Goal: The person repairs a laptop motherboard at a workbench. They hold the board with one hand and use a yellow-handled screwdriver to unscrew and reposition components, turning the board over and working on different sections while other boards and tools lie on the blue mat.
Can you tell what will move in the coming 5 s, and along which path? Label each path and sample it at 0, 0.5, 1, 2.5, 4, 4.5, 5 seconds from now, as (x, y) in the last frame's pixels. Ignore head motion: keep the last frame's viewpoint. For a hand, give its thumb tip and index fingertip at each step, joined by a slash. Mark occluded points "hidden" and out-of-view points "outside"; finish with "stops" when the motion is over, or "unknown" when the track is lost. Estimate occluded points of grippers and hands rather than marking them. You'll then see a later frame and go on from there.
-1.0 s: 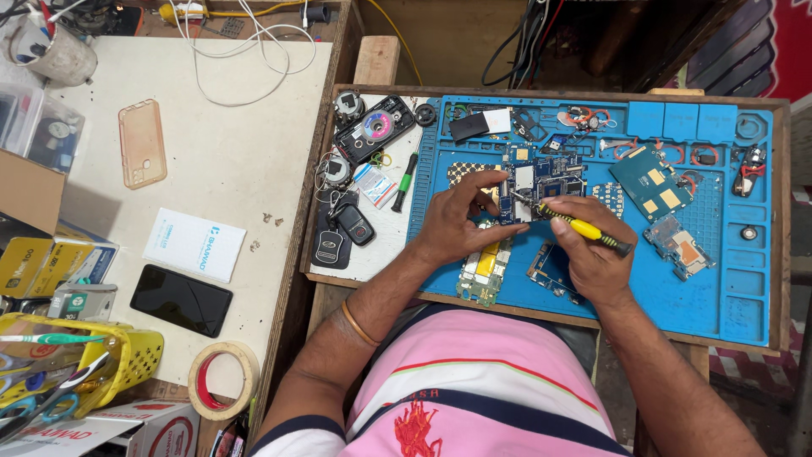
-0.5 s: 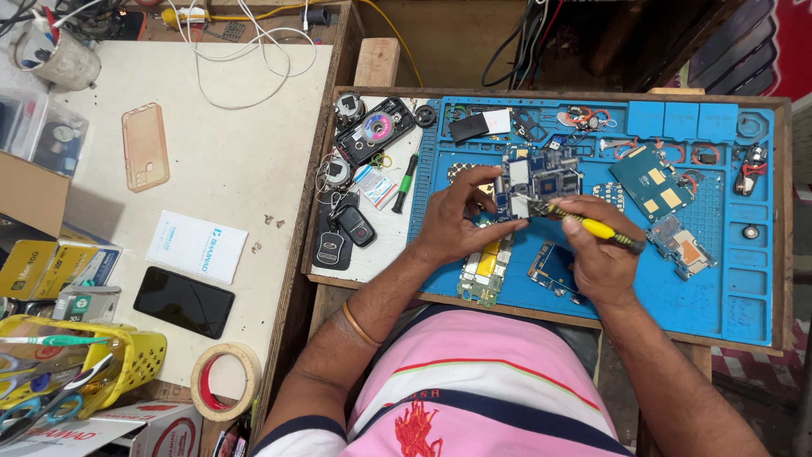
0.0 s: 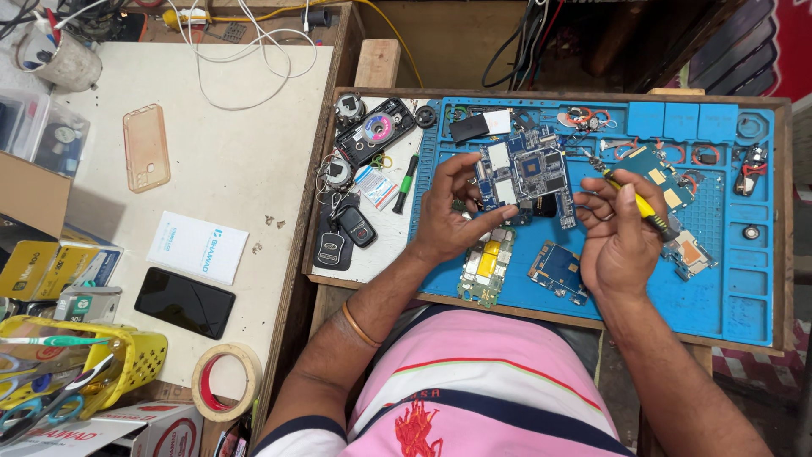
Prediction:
blue motherboard with silver shields: (524, 171) (537, 180) (528, 186) stops
yellow and black screwdriver: (633, 198) (589, 219) (577, 226) (576, 228) (587, 221) stops
left hand: (508, 213)/(476, 156) (512, 219)/(494, 156) (488, 189)/(486, 165) (490, 188)/(486, 168) (525, 237)/(498, 151) stops
right hand: (629, 193)/(621, 177) (570, 208)/(558, 215) (552, 217)/(546, 220) (552, 221)/(545, 225) (566, 211)/(554, 221) stops

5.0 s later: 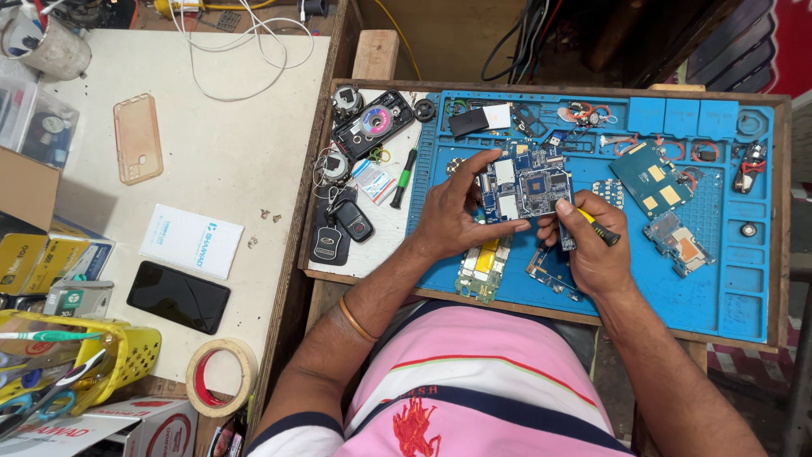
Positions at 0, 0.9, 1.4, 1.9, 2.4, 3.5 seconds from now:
left hand: (522, 234)/(496, 151) (522, 234)/(496, 153) (521, 234)/(496, 153) (522, 229)/(493, 144) (518, 225)/(495, 152) (511, 214)/(480, 152)

